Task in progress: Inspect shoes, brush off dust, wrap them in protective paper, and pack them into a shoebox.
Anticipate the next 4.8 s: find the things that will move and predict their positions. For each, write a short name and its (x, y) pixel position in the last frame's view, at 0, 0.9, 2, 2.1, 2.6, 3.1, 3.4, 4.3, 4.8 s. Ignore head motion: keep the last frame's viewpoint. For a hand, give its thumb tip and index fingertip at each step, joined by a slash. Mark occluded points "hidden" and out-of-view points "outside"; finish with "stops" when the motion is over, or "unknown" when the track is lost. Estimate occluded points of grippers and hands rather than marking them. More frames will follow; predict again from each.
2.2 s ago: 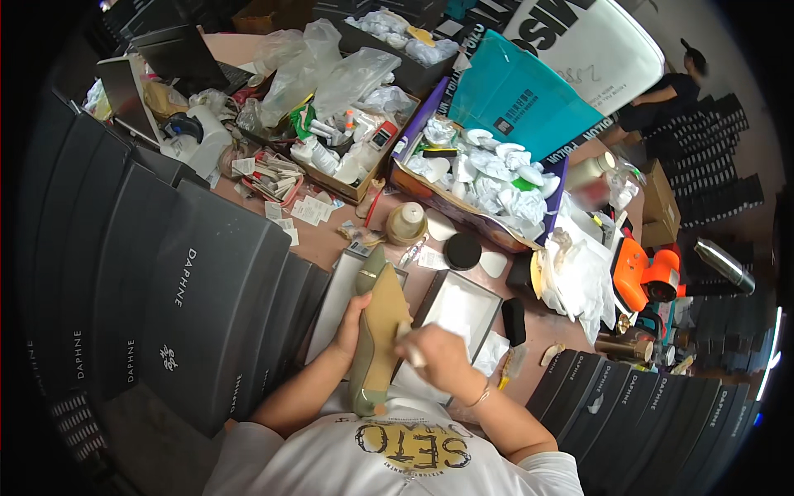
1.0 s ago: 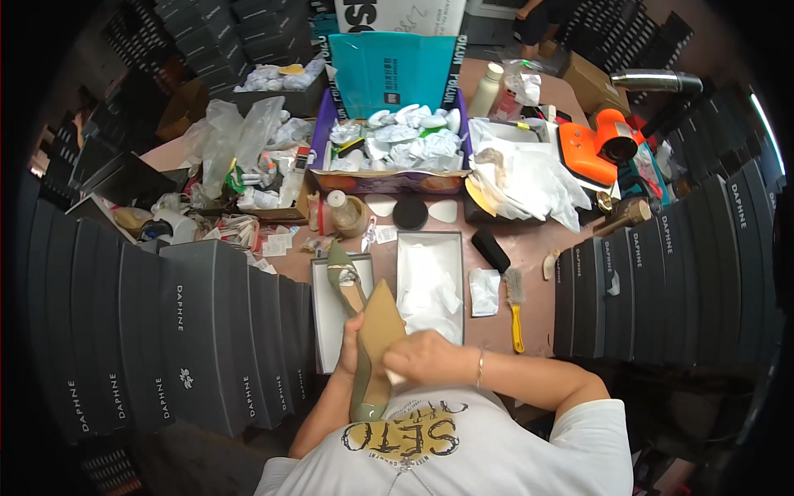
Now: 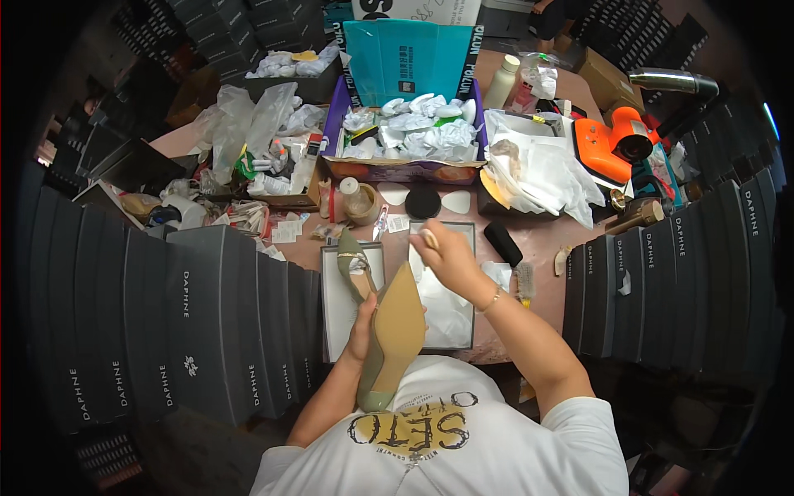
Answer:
green pointed high-heel shoe: (393, 335) (385, 316) (365, 309) (364, 309) (370, 307) (407, 324) (407, 333) (405, 341) (401, 335)
small beige cleaning pad: (429, 238) (462, 199) stops
bright green brush: (433, 117) (433, 117) (433, 117) (433, 117) (444, 99) (465, 269) (467, 273) (472, 258) (463, 247)
left hand: (365, 288)/(407, 285) (357, 276)/(398, 274) (333, 287)/(381, 286) (331, 287)/(378, 287) (336, 277)/(378, 272) (390, 278)/(432, 289) (391, 281)/(432, 280) (388, 292)/(429, 299) (381, 284)/(424, 289)
right hand: (412, 240)/(426, 243) (469, 226)/(465, 223) (453, 133)/(450, 129) (450, 138)/(450, 135) (454, 105)/(457, 90) (468, 271)/(463, 239) (461, 280)/(453, 265) (470, 322)/(445, 303) (477, 271)/(467, 248)

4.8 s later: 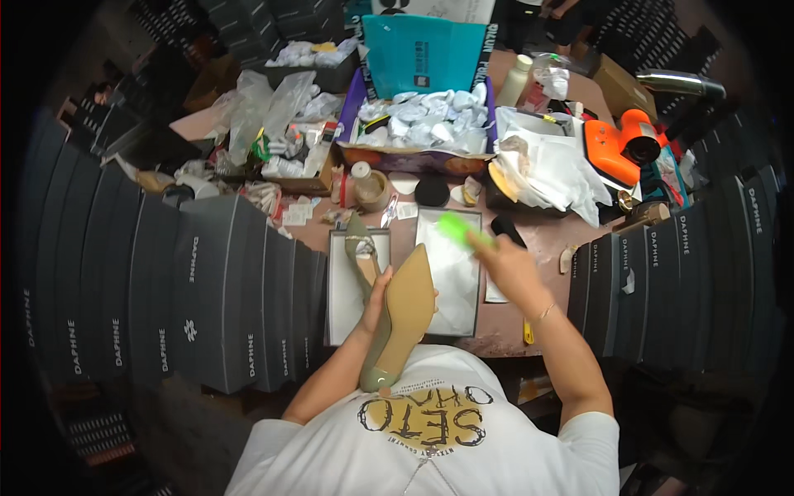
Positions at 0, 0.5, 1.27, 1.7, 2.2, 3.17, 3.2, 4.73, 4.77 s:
green pointed high-heel shoe: (401, 317) (382, 296) (437, 260) stops
green pointed high-heel shoe: (362, 253) (362, 253) (368, 273) (400, 320) (408, 320) (405, 312) (406, 318) (388, 312) (387, 318)
bright green brush: (466, 234) (468, 274) (476, 272) (420, 221) (444, 255) (403, 327) (406, 305) (470, 197) (463, 219)
left hand: (384, 265)/(426, 274) (380, 305)/(407, 295) (363, 275)/(365, 268) (388, 275)/(427, 280) (394, 281)/(431, 285) (382, 276)/(422, 283) (388, 275)/(424, 285) (363, 293)/(407, 296) (365, 306)/(405, 305)
right hand: (479, 259)/(470, 235) (477, 295)/(476, 270) (473, 299)/(480, 266) (413, 256)/(419, 226) (479, 285)/(458, 262) (465, 289)/(447, 269) (454, 298)/(434, 280) (484, 219)/(492, 181) (474, 244)/(480, 208)

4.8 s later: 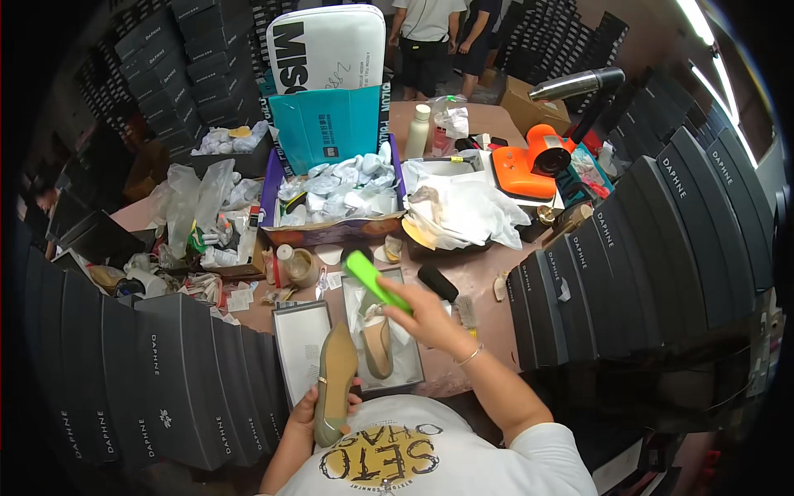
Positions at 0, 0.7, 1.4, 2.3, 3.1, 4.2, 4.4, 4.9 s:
green pointed high-heel shoe: (376, 337) (376, 337) (376, 337) (376, 337) (379, 330) (360, 346) (383, 358) (383, 354)
green pointed high-heel shoe: (335, 382) (326, 348) (329, 354) (367, 347) (452, 221) (439, 338) (433, 344) (443, 337)
bright green brush: (376, 281) (407, 306) (439, 293) (432, 295) stops
left hand: (311, 375)/(350, 367) (294, 346)/(345, 340) (298, 340)/(342, 335) (364, 341)/(338, 302) (380, 370)/(365, 357) (359, 358)/(379, 354) (381, 367)/(400, 372) (378, 370)/(409, 366)
right hand: (392, 301)/(391, 268) (421, 327)/(420, 303) (441, 306)/(446, 285) (378, 394)/(387, 348) (469, 272)/(471, 230) (442, 352)/(413, 352) (437, 357)/(407, 357) (443, 358)/(412, 365)

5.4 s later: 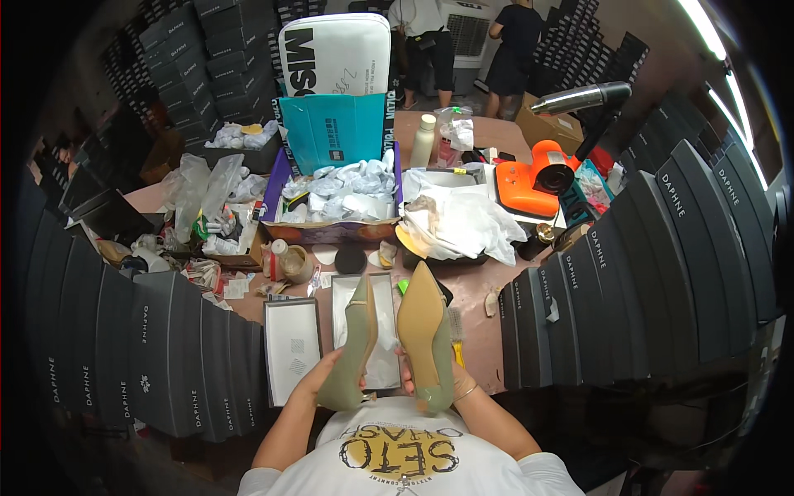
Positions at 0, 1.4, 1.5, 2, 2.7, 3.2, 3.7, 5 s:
green pointed high-heel shoe: (352, 345) (353, 302) (353, 302) (353, 302) (353, 302) (353, 302) (358, 322) (359, 380)
green pointed high-heel shoe: (426, 335) (338, 365) (341, 359) (364, 363) (340, 351) (430, 339) (413, 329) (339, 324)
bright green brush: (403, 286) (413, 298) (415, 296) (384, 345) (431, 324) (431, 324) hidden (428, 315)
left hand: (353, 362)/(361, 352) (330, 316)/(361, 308) (332, 311)/(362, 305) (356, 311)/(382, 316) (312, 296)/(342, 285) (332, 333)/(333, 322) (358, 366)/(345, 337) (361, 336)/(387, 335)
right hand: (423, 354)/(394, 355) (423, 318)/(422, 297) (420, 321)/(419, 294) (417, 359)/(407, 333) (387, 378)/(365, 362) (470, 377)/(443, 355) (443, 361)/(415, 346) (429, 337)/(439, 332)

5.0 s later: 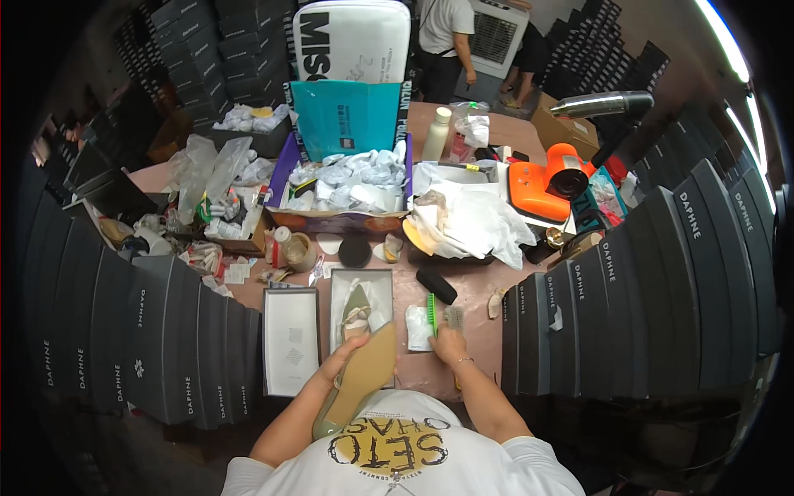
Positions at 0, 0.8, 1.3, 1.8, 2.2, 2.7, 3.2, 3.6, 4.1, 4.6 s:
green pointed high-heel shoe: (357, 378) (342, 378) (341, 386) (354, 378) (337, 382) (388, 325) (426, 333) (389, 350) (395, 347) (384, 346)
green pointed high-heel shoe: (356, 312) (356, 312) (356, 312) (356, 312) (356, 312) (356, 312) (333, 338) (339, 355) (347, 348) (340, 344)
bright green brush: (432, 314) (400, 362) (366, 401) (342, 400) (415, 320) (400, 343) stops
left hand: (362, 332)/(389, 333) (343, 330)/(372, 332) (344, 333)/(373, 334) (346, 332)/(378, 336) (332, 329)/(367, 330) (344, 315)/(347, 306) (343, 352)/(344, 337) (321, 390)/(355, 357) (320, 385)/(355, 357) (338, 363)/(362, 342)
right hand: (431, 336)/(441, 331) (431, 389)/(423, 362) (412, 403)/(401, 376) (426, 333)/(425, 308) (425, 329)/(426, 305) (396, 360)/(392, 349) (434, 353)/(427, 341) (412, 379)/(384, 360) (413, 378)/(387, 356) (408, 349)/(391, 334)

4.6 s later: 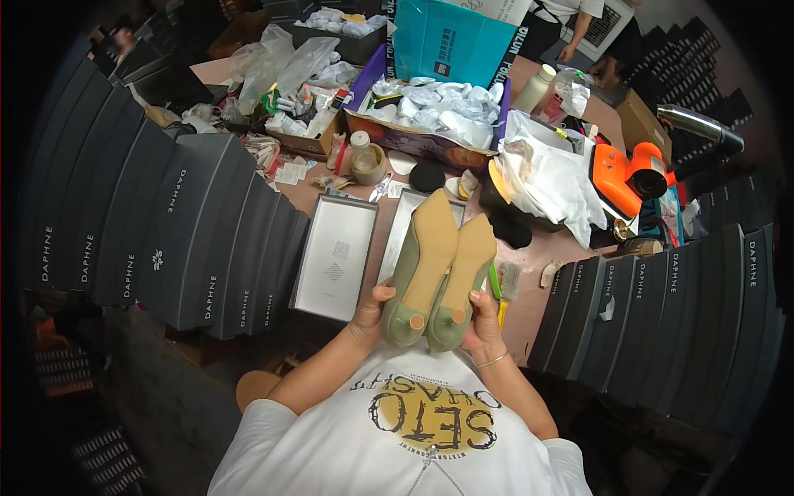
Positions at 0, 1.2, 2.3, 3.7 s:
green pointed high-heel shoe: (463, 281) (532, 297) stops
green pointed high-heel shoe: (421, 268) (459, 273) (464, 307) (473, 306)
white protective wrapping paper: (404, 217) (404, 217) (443, 258) (421, 274)
left hand: (395, 290)/(423, 272) (426, 299)/(427, 271) (396, 258)/(413, 221) (427, 239)/(440, 229)
right hand: (471, 292)/(454, 271) (457, 292)/(465, 265) (485, 223)/(468, 218) (459, 345)/(471, 330)

